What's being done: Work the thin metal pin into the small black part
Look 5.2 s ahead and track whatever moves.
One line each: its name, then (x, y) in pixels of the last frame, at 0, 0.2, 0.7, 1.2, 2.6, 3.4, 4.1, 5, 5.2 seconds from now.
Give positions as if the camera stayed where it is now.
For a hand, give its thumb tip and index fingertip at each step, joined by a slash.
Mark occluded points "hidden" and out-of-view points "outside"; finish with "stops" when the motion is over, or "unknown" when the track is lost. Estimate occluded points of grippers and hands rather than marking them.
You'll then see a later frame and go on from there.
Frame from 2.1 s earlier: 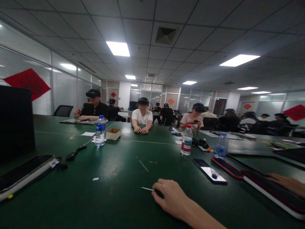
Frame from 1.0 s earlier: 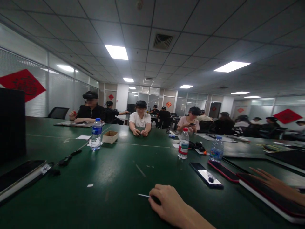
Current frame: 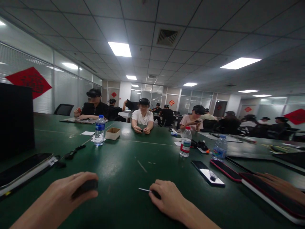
thin metal pin tool with black handle: (152, 191) (151, 191) (151, 193) (154, 185) (150, 179) (151, 177) (152, 175) stops
small black plastic part: (87, 187) (104, 193) (123, 173) (136, 172) (134, 175) (136, 173) (137, 172) (139, 168) (139, 168)
left hand: (112, 188)/(112, 177) (125, 193)/(130, 187) (144, 173)/(143, 173) (155, 175)/(155, 170) (154, 173)/(154, 169) (157, 171)/(159, 168) (157, 172)/(160, 168) (156, 171)/(160, 162) (156, 171)/(159, 166)
right hand: (167, 189)/(166, 191) (166, 189)/(166, 191) (166, 189)/(166, 191) (169, 183)/(169, 185) (166, 177)/(165, 177) (166, 174)/(167, 176) stops

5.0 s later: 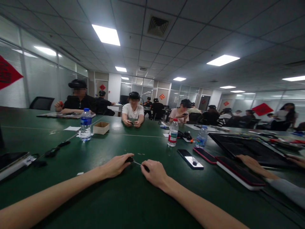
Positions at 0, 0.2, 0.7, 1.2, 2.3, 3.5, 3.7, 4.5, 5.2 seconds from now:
small black plastic part: (129, 160) (128, 160) (128, 164) (128, 164) (127, 164) (127, 164) (127, 165) (127, 168) (128, 167)
left hand: (146, 161)/(150, 153) (146, 161)/(149, 157) (147, 163)/(150, 157) (147, 162)/(151, 157) (147, 162)/(149, 161) (147, 163)/(150, 158) (147, 163)/(150, 159) (146, 166)/(151, 163) (147, 165)/(151, 161)

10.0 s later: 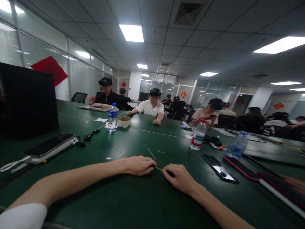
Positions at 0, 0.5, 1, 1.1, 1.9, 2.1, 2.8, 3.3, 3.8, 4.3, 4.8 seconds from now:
thin metal pin tool with black handle: (164, 170) (165, 170) (165, 170) (165, 170) (165, 172) (165, 173) (163, 166) (162, 171) (162, 172) (162, 165) (162, 164)
small black plastic part: (151, 166) (151, 166) (151, 166) (151, 166) (151, 168) (150, 169) (149, 162) (148, 167) (148, 167) (149, 160) (148, 158)
left hand: (167, 168)/(172, 165) (167, 168)/(172, 164) (168, 169)/(172, 164) (167, 169)/(172, 165) (167, 172)/(171, 168) (167, 172)/(171, 169) (168, 165)/(170, 161) (167, 172)/(169, 168) (168, 172)/(169, 167) (167, 162)/(170, 159) (165, 160)/(169, 157)

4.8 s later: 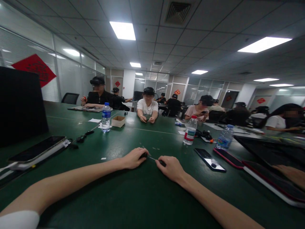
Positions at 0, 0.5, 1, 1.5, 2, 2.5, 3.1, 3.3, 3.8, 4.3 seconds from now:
left hand: (161, 157)/(164, 153) (163, 152)/(165, 152) (162, 149)/(164, 155) (161, 147)/(161, 158) (160, 143)/(161, 160) (160, 149)/(163, 155) (161, 152)/(164, 155) (161, 153)/(163, 158) (161, 154)/(163, 157) (164, 154)/(166, 157)
right hand: (171, 159)/(173, 162) (171, 159)/(172, 162) (171, 159)/(172, 162) (169, 162)/(170, 164) (167, 163)/(167, 166) (169, 160)/(169, 162) stops

